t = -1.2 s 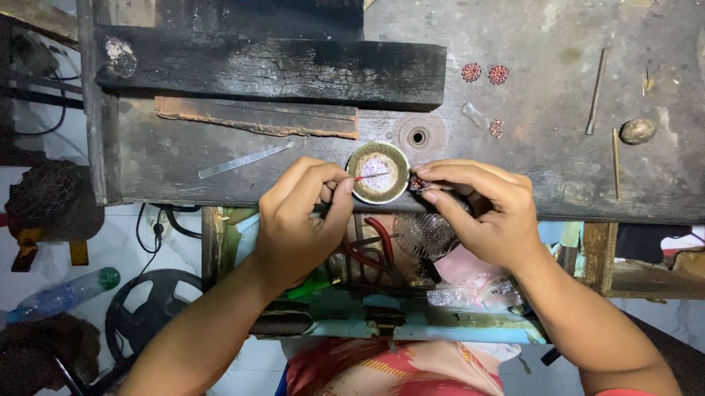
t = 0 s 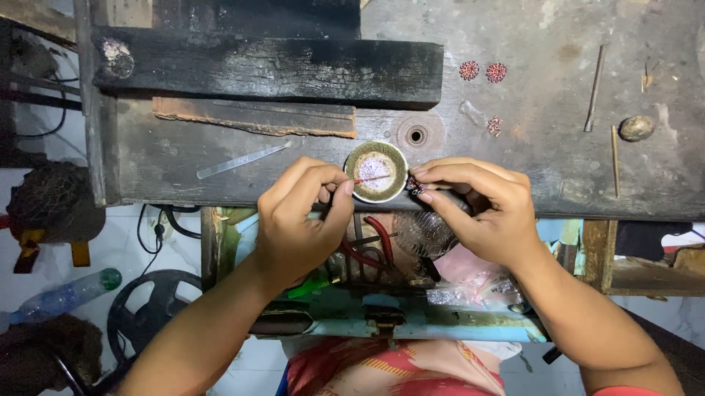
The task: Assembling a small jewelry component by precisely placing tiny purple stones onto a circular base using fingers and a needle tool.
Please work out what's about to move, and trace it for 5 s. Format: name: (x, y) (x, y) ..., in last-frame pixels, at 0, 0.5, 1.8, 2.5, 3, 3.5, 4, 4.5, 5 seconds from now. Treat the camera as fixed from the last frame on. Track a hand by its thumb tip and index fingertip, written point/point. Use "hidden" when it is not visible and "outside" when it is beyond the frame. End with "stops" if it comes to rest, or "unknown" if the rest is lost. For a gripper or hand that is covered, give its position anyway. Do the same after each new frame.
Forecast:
thin red-handled needle tool: (370, 179) (383, 196) (384, 197) (368, 172) (364, 172) (365, 170) (359, 177) hidden hidden
round jewelry base with purple stones: (414, 186) (414, 189) (413, 188) (418, 189) (432, 184) (446, 188) (434, 192) (433, 202) (460, 226)
left hand: (344, 177)/(350, 187) (370, 203)/(370, 200) (373, 203)/(372, 197) (345, 176)/(350, 180) (342, 175)/(336, 166) (342, 177)/(334, 167) (326, 188)/(327, 186) (384, 234)/(381, 226) (441, 233)/(445, 235)
right hand: (420, 189)/(420, 182) (416, 192)/(421, 184) (415, 192)/(419, 185) (426, 192)/(432, 187) (441, 187)/(445, 183) (446, 189)/(461, 190) (439, 193)/(454, 187) (432, 204)/(450, 190) (456, 225)/(469, 202)

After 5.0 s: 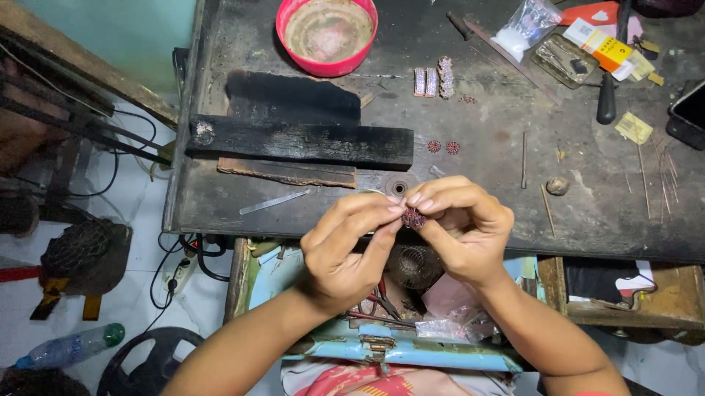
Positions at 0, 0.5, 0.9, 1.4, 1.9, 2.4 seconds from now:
round jewelry base with purple stones: (413, 218) (424, 224) (420, 212) (403, 201) (337, 136) (341, 140)
left hand: (398, 215)/(399, 213) (409, 217)/(414, 220) (404, 211)/(405, 209) (386, 218)/(405, 206) (326, 144)/(337, 144) (331, 148)/(340, 147)
right hand: (414, 224)/(423, 211) (424, 230)/(430, 215) (412, 222)/(424, 201) (405, 211)/(411, 192) (413, 182)/(414, 167) (406, 190)/(403, 177)

